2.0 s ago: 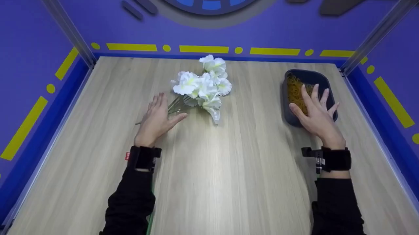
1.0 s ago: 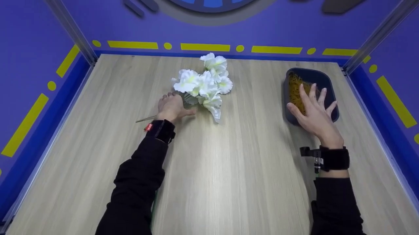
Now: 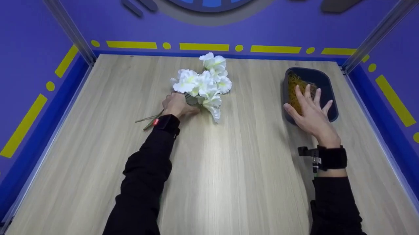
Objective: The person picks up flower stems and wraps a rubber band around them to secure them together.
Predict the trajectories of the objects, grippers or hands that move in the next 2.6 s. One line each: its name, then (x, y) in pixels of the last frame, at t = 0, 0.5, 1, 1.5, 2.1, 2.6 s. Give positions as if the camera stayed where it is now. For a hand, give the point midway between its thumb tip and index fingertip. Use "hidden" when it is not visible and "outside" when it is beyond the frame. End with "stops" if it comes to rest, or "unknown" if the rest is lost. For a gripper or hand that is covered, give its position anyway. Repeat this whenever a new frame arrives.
bunch of white flowers with green stems: (199, 88) (200, 88) (199, 86) (197, 84) (194, 79) (192, 74)
left hand: (194, 112) (193, 106) (193, 105) (196, 102) (199, 96) (196, 87)

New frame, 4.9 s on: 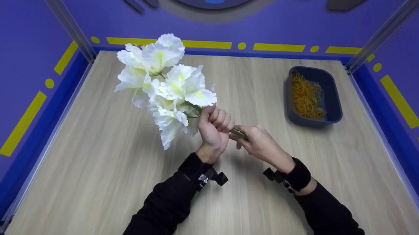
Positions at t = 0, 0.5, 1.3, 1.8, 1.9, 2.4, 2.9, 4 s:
bunch of white flowers with green stems: (179, 95) (178, 94) (175, 98) (174, 96) (174, 97) (171, 102) (173, 101) (151, 103)
left hand: (215, 117) (213, 114) (203, 112) (200, 110) (200, 110) (201, 111) (201, 111) (186, 106)
right hand: (235, 140) (241, 142) (246, 139) (248, 139) (247, 139) (249, 138) (246, 138) (274, 123)

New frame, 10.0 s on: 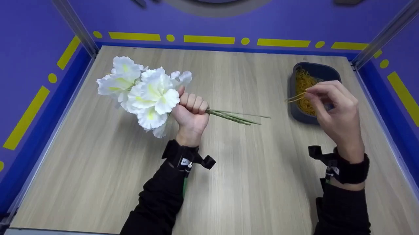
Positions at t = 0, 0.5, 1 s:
yellow rubber band: (296, 98) (277, 113) hidden
right hand: (311, 96) (293, 109) unknown

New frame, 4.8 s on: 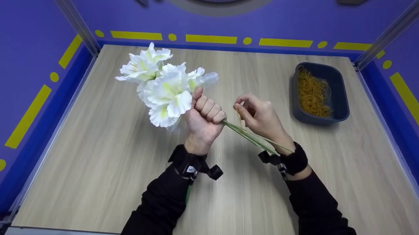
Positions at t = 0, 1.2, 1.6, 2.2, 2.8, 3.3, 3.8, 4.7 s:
bunch of white flowers with green stems: (170, 93) (157, 94) (151, 94) (143, 97) (140, 97) (142, 97) (169, 87) (137, 98)
yellow rubber band: (240, 120) (222, 131) (220, 126) (218, 125) (223, 118) (221, 127) (244, 124) (220, 124)
left hand: (202, 103) (189, 100) (183, 99) (176, 98) (172, 98) (179, 100) (204, 105) (177, 103)
right hand: (238, 109) (226, 135) (224, 132) (217, 145) (230, 129) (225, 145) (255, 112) (219, 139)

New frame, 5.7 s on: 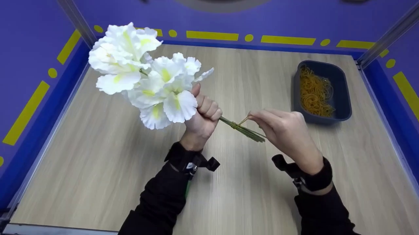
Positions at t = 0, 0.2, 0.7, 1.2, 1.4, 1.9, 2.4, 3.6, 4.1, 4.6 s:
bunch of white flowers with green stems: (161, 86) (165, 85) (153, 94) (128, 100) (126, 100) (126, 100) (123, 100) (120, 101) stops
yellow rubber band: (239, 124) (243, 127) (236, 130) (220, 119) (217, 118) (218, 119) (220, 117) (225, 115) stops
left hand: (199, 100) (204, 102) (194, 106) (174, 102) (171, 101) (175, 102) (174, 102) (171, 101) (169, 101) (173, 101)
right hand: (252, 121) (254, 115) (230, 122) (213, 135) (211, 140) (219, 140) (230, 132) (260, 127) (262, 125) (258, 125)

